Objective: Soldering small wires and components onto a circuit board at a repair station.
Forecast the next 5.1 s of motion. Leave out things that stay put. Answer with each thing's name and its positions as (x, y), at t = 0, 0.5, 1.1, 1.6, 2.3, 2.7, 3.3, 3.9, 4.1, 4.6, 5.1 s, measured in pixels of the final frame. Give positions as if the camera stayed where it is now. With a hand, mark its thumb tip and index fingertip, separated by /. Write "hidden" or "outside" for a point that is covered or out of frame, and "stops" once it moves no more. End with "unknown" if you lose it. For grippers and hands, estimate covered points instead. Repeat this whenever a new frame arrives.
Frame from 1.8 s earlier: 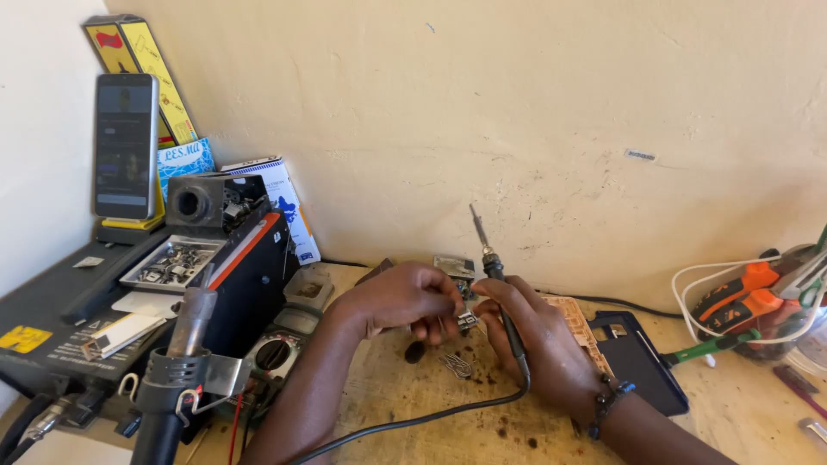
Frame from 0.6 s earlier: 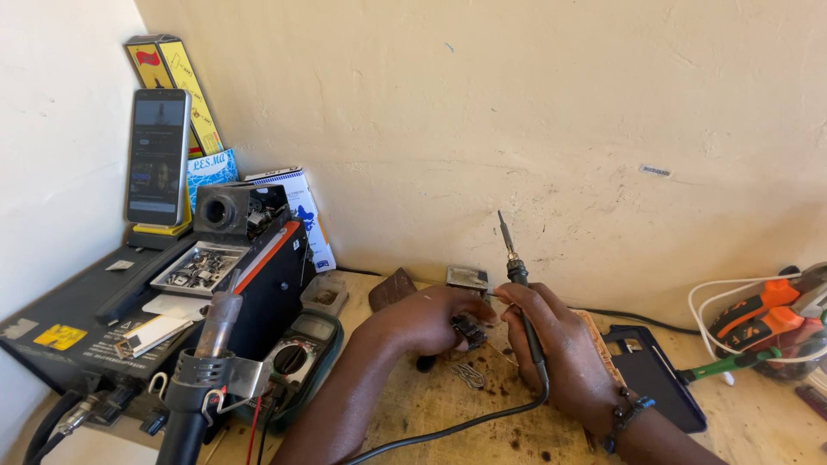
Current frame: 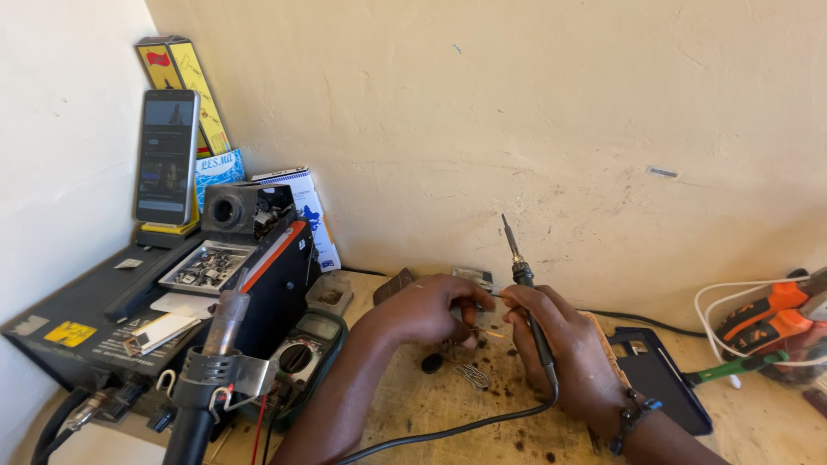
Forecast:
black corded soldering iron: (525, 284) (528, 278) (541, 270) (538, 283) (532, 287) (531, 288) (530, 287) (490, 327) (505, 318) (546, 282) (529, 285)
small circuit board: (468, 331) (475, 330) (483, 315) (480, 297) (486, 306) (485, 306) (484, 306) (431, 268) (431, 268) (472, 317) (488, 337)
small round black speaker with wires: (432, 363) (460, 359) (476, 355) (459, 356) (488, 371) (475, 357) (491, 381) (445, 341) (429, 320) (453, 365) (459, 367)
left hand: (469, 344)/(491, 310) (482, 327)/(493, 302) (485, 334)/(491, 310) (490, 291)/(491, 297) (499, 302)/(497, 303) (497, 302)/(498, 304) (497, 303)/(498, 304) (439, 255)/(441, 260) (440, 256)/(443, 260) (487, 313)/(485, 315) (499, 343)/(499, 323)
right hand: (513, 318)/(502, 289) (498, 327)/(499, 287) (508, 315)/(514, 276) (520, 304)/(515, 273) (516, 313)/(514, 281) (516, 316)/(514, 283) (513, 314)/(509, 284) (479, 350)/(465, 335) (497, 340)/(480, 337) (532, 307)/(519, 293) (519, 311)/(506, 296)

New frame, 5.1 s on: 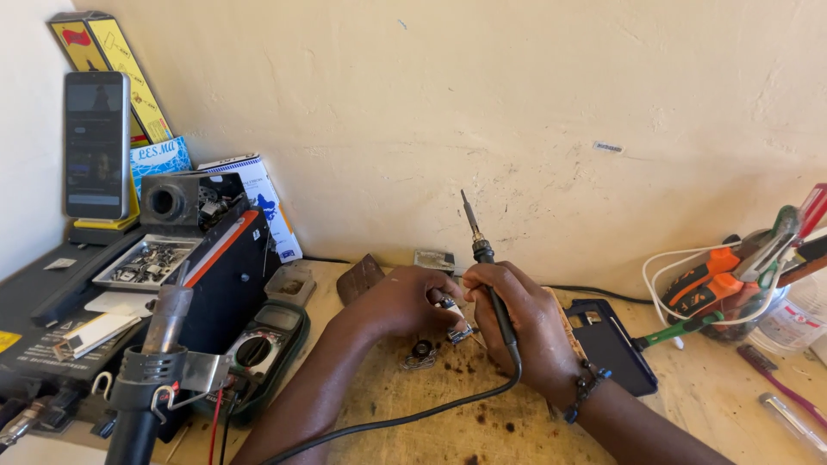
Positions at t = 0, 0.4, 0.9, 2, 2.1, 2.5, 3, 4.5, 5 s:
black corded soldering iron: (486, 264) (476, 261) (460, 277) (492, 256) (490, 255) (495, 250) (516, 240) stops
small round black speaker with wires: (423, 349) (421, 349) (400, 344) stops
left hand: (461, 323)/(462, 303) (437, 343)/(442, 335) (417, 339)/(410, 333) (450, 290)/(471, 288) (451, 297)/(472, 289) (448, 289)/(460, 273) (460, 256)/(459, 237) (474, 275)/(473, 284) (459, 276)/(466, 276)
right hand: (477, 290)/(465, 276) (463, 305)/(455, 271) (447, 330)/(440, 280) (470, 294)/(470, 265) (468, 295)/(467, 265) (470, 291)/(473, 262) (475, 281)/(489, 248) (485, 278)/(502, 242) (475, 279)/(494, 243)

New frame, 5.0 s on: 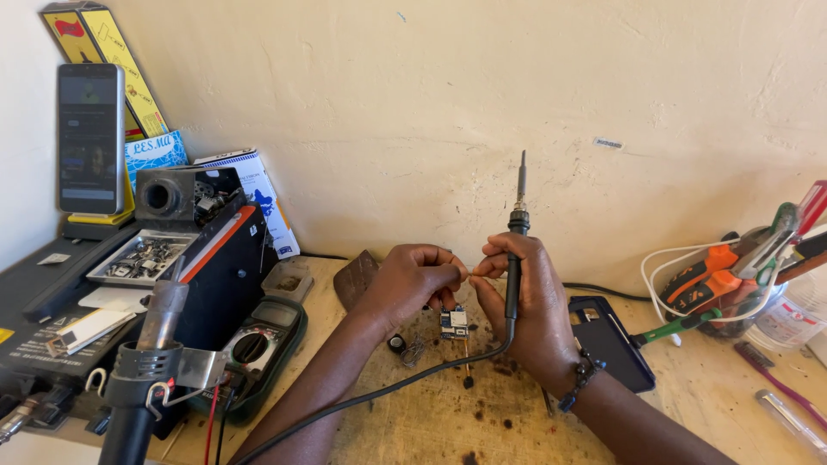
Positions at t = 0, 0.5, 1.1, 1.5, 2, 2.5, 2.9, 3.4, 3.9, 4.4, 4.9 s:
black corded soldering iron: (518, 234) (501, 246) (525, 242) (503, 279) (492, 305) (492, 309) (492, 309) (491, 281) (482, 292) (468, 271) (458, 279)
left hand: (458, 273)/(464, 273) (442, 303)/(438, 306) (429, 327)/(429, 324) (432, 327)/(430, 327) (429, 325)/(423, 332) (434, 325)/(419, 331) (436, 329)/(419, 331) (434, 333)/(434, 330) (432, 338)/(433, 338) (438, 307)/(434, 323) (439, 314)/(439, 324)
right hand: (473, 276)/(492, 240) (473, 279)/(473, 254) (524, 240)/(512, 239) (499, 269)/(487, 284) (478, 295)/(470, 299) (476, 300)/(468, 304) (474, 300)/(469, 306) (475, 271)/(485, 266) (461, 285)/(444, 273) (454, 310)/(451, 295) (456, 315)/(444, 304)

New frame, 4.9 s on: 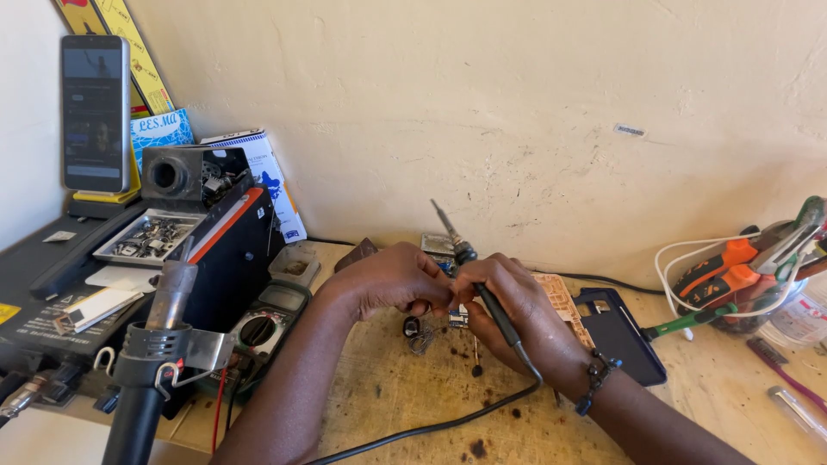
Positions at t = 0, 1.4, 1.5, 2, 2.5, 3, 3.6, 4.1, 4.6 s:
black corded soldering iron: (472, 267) (514, 259) (515, 255) (514, 244) (526, 273) (516, 286) stops
left hand: (450, 302)/(450, 313) (448, 325)/(443, 322) stops
right hand: (468, 304)/(456, 292) (504, 246)/(502, 241) (504, 245)/(503, 238) (501, 243)/(503, 228) (521, 255)/(513, 268) (505, 276)/(503, 288) (501, 277)/(499, 291) stops

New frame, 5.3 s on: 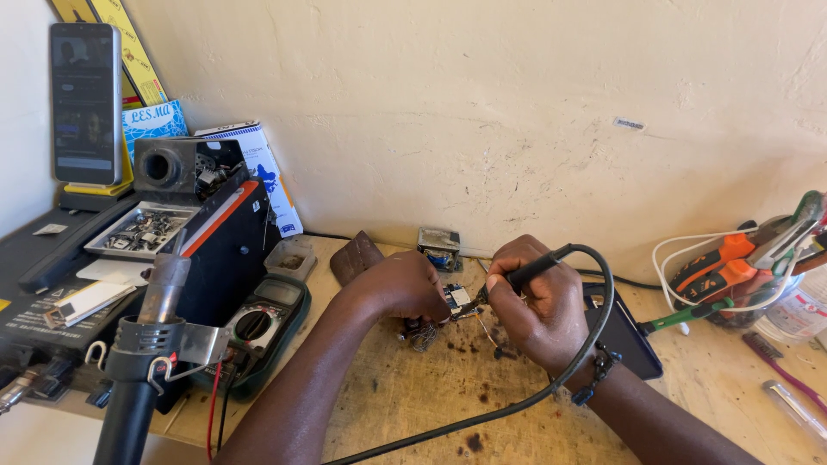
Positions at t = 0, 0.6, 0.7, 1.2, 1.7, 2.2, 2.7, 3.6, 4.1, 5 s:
black corded soldering iron: (510, 282) (517, 275) (518, 274) (496, 264) (479, 269) (470, 263) (474, 263) (492, 257) (493, 258) (502, 253)
left hand: (443, 319)/(442, 317) (444, 318)/(443, 317) (441, 325)/(442, 322) (441, 312)/(445, 312) (452, 314)/(448, 307) (455, 309)/(447, 303) (456, 321)/(450, 314) (457, 316)/(450, 316) (460, 315)/(450, 317) (465, 324)/(448, 324)
right hand: (494, 272)/(493, 286) (508, 263)/(503, 275) (510, 259)/(505, 271) (480, 262)/(487, 249) (467, 280)/(446, 268) (461, 296)/(443, 259) (463, 293)/(446, 263) (481, 268)/(457, 256) (481, 270)/(457, 259) (487, 262)/(475, 236)

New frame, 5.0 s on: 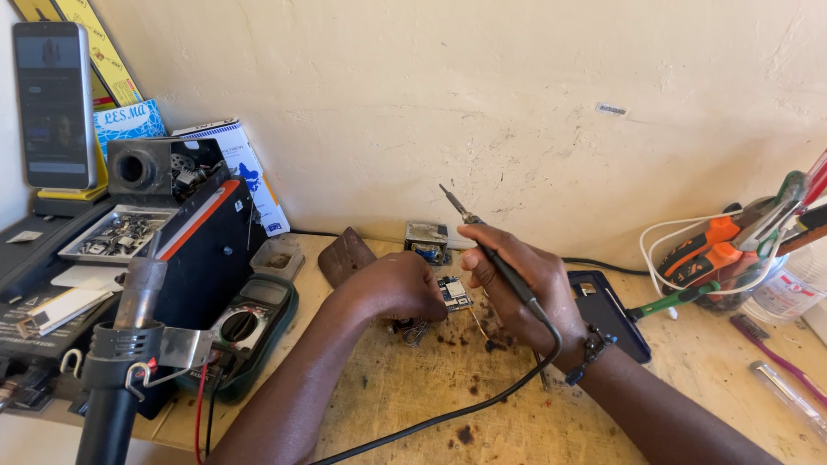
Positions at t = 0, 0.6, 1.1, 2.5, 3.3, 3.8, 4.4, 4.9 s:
black corded soldering iron: (486, 245) (499, 240) (504, 237) (499, 276) (498, 278) (501, 277) (494, 271) (495, 266)
right hand: (472, 256)/(458, 229) (486, 235)/(489, 221) (490, 231)/(492, 225) (478, 268)/(473, 287) (476, 268)/(471, 287) (479, 267)/(476, 285) (480, 259)/(475, 266) (479, 258)/(477, 260)

